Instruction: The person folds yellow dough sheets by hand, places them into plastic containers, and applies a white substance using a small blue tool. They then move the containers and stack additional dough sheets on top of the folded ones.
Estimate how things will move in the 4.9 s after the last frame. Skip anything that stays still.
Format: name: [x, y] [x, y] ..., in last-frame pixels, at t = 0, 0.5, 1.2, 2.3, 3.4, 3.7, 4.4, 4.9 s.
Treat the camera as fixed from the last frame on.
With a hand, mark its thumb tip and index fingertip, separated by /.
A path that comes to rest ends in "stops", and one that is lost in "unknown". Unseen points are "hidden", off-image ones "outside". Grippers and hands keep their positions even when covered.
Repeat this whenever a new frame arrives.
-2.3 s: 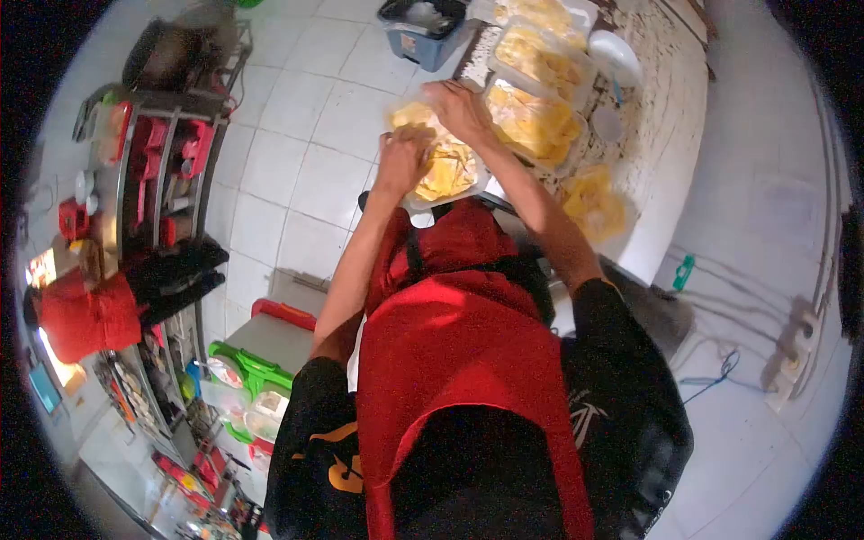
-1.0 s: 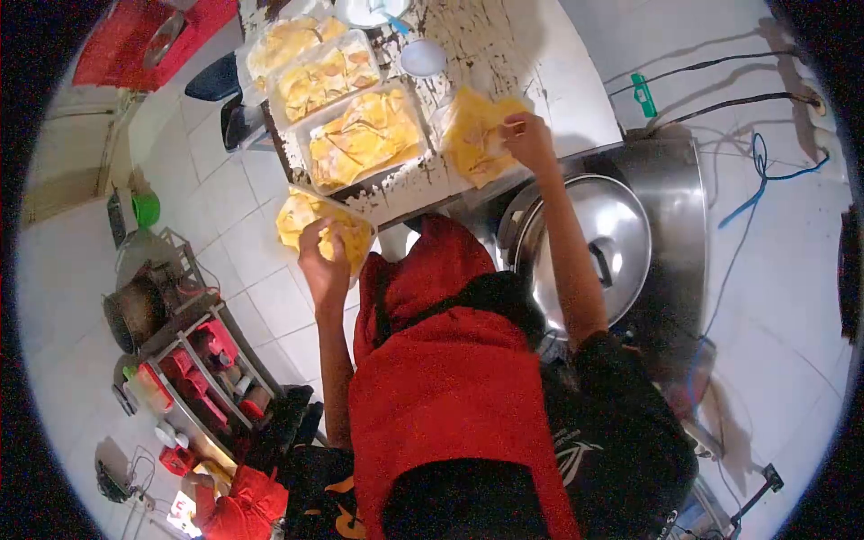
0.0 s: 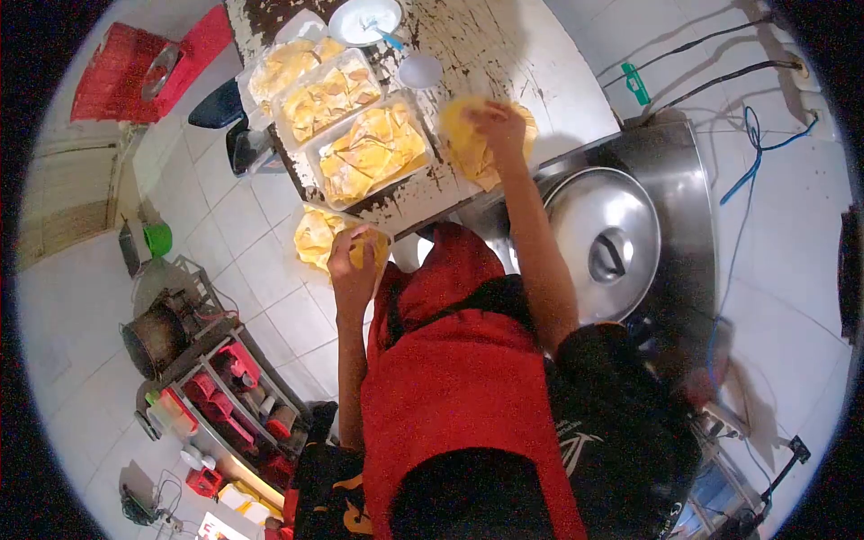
yellow dough sheet: hidden hidden hidden [475, 129] [471, 135] [471, 136] [368, 240] hidden
left hand: [369, 241]/[366, 230] [359, 254]/[356, 242] [361, 252]/[357, 239] [325, 228]/[375, 187] [323, 247]/[365, 206] [333, 237]/[370, 204] [315, 234]/[364, 194] [308, 247]/[326, 217]
right hand: [466, 113]/[482, 104] [478, 133]/[502, 127] [476, 120]/[491, 104] [457, 157]/[462, 144] [476, 153]/[475, 127] [498, 125]/[493, 110] [395, 225]/[375, 204] [475, 155]/[472, 136]

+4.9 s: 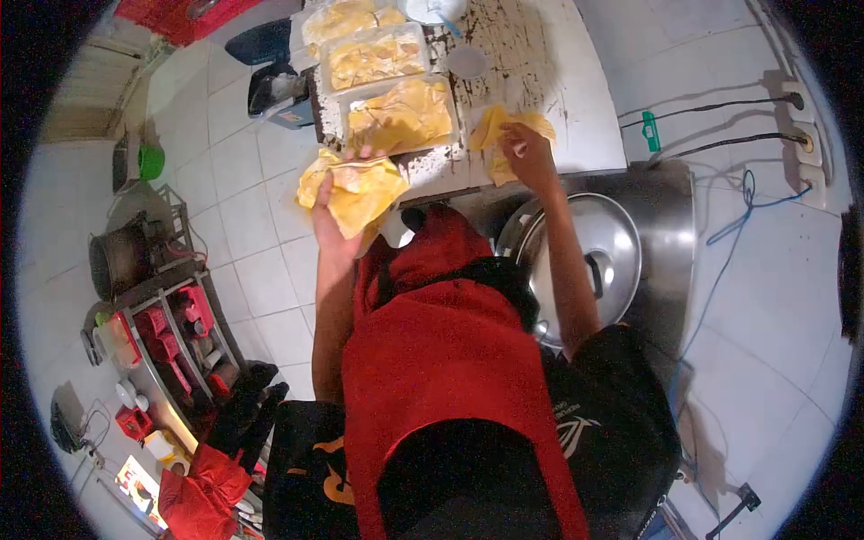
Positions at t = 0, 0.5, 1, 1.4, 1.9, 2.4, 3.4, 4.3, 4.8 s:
stack of yellow dough sheets: [363, 194] [375, 200] [383, 199] [386, 197] [390, 199] [394, 191] [367, 182] [387, 189] [383, 193]
yellow dough sheet: [497, 128] [495, 124] [494, 120] [496, 124] [497, 122] [502, 124] [362, 178] hidden hidden
left hand: [329, 173]/[356, 151] [338, 176]/[364, 154] [348, 174]/[376, 155] [351, 172]/[379, 155] [356, 171]/[385, 156] [360, 159]/[399, 150] [350, 207]/[360, 143] [367, 193]/[370, 143] [360, 201]/[372, 148]
right hand: [501, 144]/[503, 126] [477, 133]/[494, 125] [487, 132]/[493, 116] [496, 131]/[500, 122] [485, 133]/[498, 122] [511, 121]/[511, 102] [536, 165]/[550, 162] [507, 170]/[504, 151] [513, 172]/[521, 170]

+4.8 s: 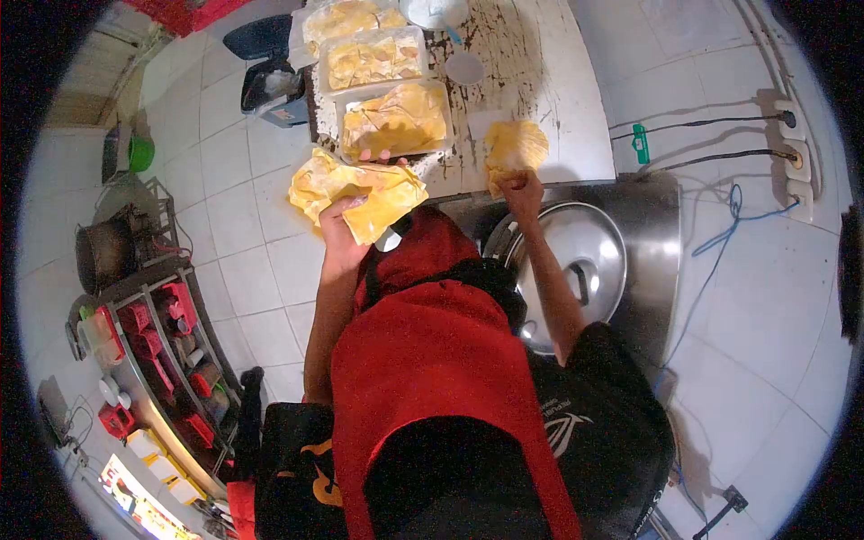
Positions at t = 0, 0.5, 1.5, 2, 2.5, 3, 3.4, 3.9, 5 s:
stack of yellow dough sheets: [381, 197] [384, 194] [319, 224] [308, 231] [294, 242] [297, 255] [302, 252] [321, 272] [281, 276]
yellow dough sheet: [510, 157] [465, 173] [318, 222] hidden hidden hidden hidden hidden hidden
left hand: [358, 204]/[372, 151] [354, 169]/[384, 151] [284, 218]/[301, 191] [278, 226]/[292, 197] [279, 233]/[289, 216] [301, 233]/[291, 225] [282, 237]/[283, 229] [329, 250]/[318, 247] [258, 273]/[258, 247]
right hand: [505, 180]/[513, 179] [463, 175]/[459, 155] [460, 85]/[474, 65] [403, 126]/[400, 111] [300, 222]/[287, 201] [307, 234]/[283, 215] [310, 220]/[303, 202] [325, 245]/[316, 225] [276, 222]/[268, 211]

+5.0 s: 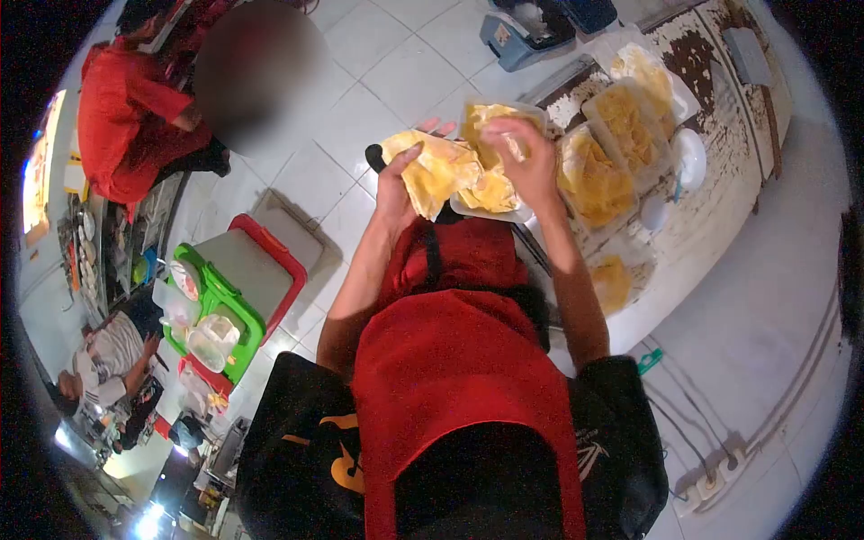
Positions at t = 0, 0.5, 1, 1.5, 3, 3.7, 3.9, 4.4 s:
stack of yellow dough sheets: [429, 171] [445, 181] [453, 185] [469, 199] [477, 194] [486, 193] [493, 191] [496, 197]
left hand: [422, 146]/[439, 123] [456, 155]/[452, 147] [469, 169]/[465, 158] [475, 172]/[473, 164] [460, 148]/[487, 144] [506, 186]/[496, 167] [513, 187]/[503, 167] [512, 194]/[504, 173]
right hand: [489, 139]/[495, 123] [479, 169]/[485, 147] [491, 191]/[496, 158] [506, 183]/[512, 159] [499, 188]/[511, 173] [636, 219]/[648, 214] [619, 209]/[636, 195] [531, 216]/[539, 185]

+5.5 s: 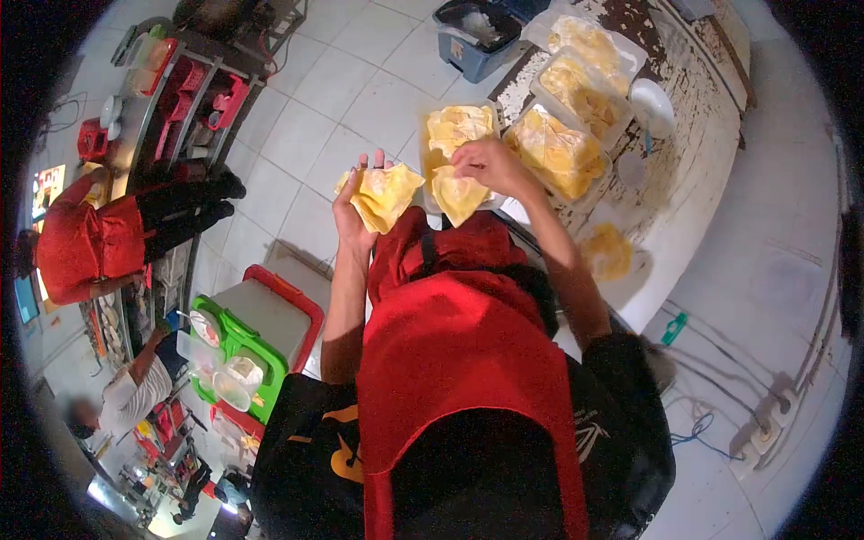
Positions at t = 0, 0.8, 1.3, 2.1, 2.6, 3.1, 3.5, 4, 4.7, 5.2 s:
stack of yellow dough sheets: [382, 194] [411, 189] [409, 189] [428, 197] [401, 202] [388, 195] [393, 195] [449, 195] [444, 179] [457, 177]
folded yellow dough sheet: hidden hidden [425, 194] [451, 207] [473, 162] [452, 183] [459, 184] hidden hidden hidden
left hand: [348, 172]/[362, 157] [376, 156]/[415, 140] [422, 178]/[420, 166] [440, 180]/[439, 171] [387, 165]/[400, 168] [355, 163]/[377, 153] [364, 166]/[387, 153] [434, 158]/[461, 149] [451, 165]/[445, 153] [479, 176]/[468, 156]
right hand: [460, 173]/[456, 166] [429, 180]/[430, 164] [436, 189]/[429, 156] [453, 176]/[450, 160] [487, 155]/[489, 141] [456, 172]/[457, 165] [457, 199]/[451, 187] [466, 186]/[470, 167] [612, 178]/[632, 171] [502, 187]/[503, 154]

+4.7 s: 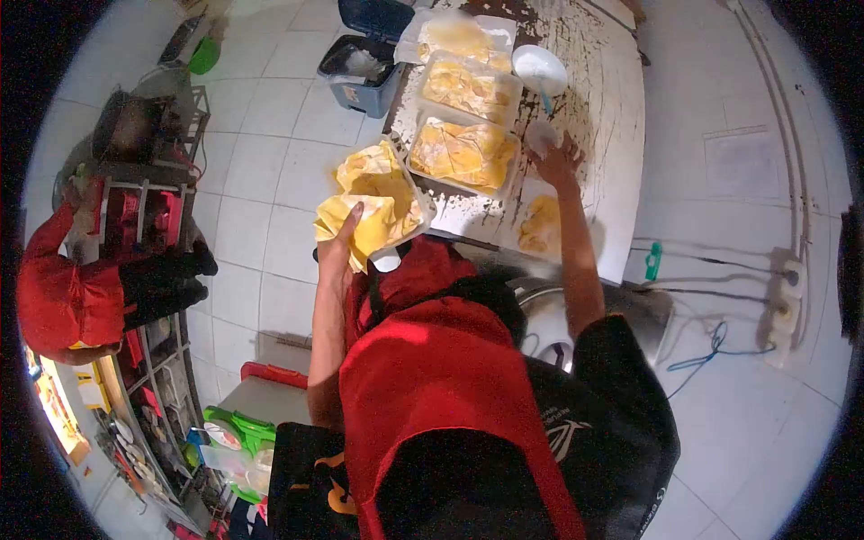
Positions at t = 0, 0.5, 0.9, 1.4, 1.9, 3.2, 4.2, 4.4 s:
stack of yellow dough sheets: [360, 225] [368, 220] [352, 230] [351, 251] [321, 263] [344, 235] [354, 241] [343, 246]
folded yellow dough sheet: hidden hidden [372, 226] [380, 240] [364, 171] hidden hidden hidden
left hand: [360, 210]/[354, 201] [385, 211]/[371, 197] [353, 213]/[349, 202] [361, 233]/[359, 226] [290, 247]/[300, 226] [347, 220]/[342, 208] [352, 224]/[353, 213] [347, 224]/[346, 211]
right hand: [526, 152]/[543, 137] [403, 213]/[391, 184] [384, 219]/[377, 196] [381, 223]/[372, 208] [370, 155]/[363, 141] [359, 212]/[351, 196] [354, 217]/[341, 193] [367, 216]/[357, 197]

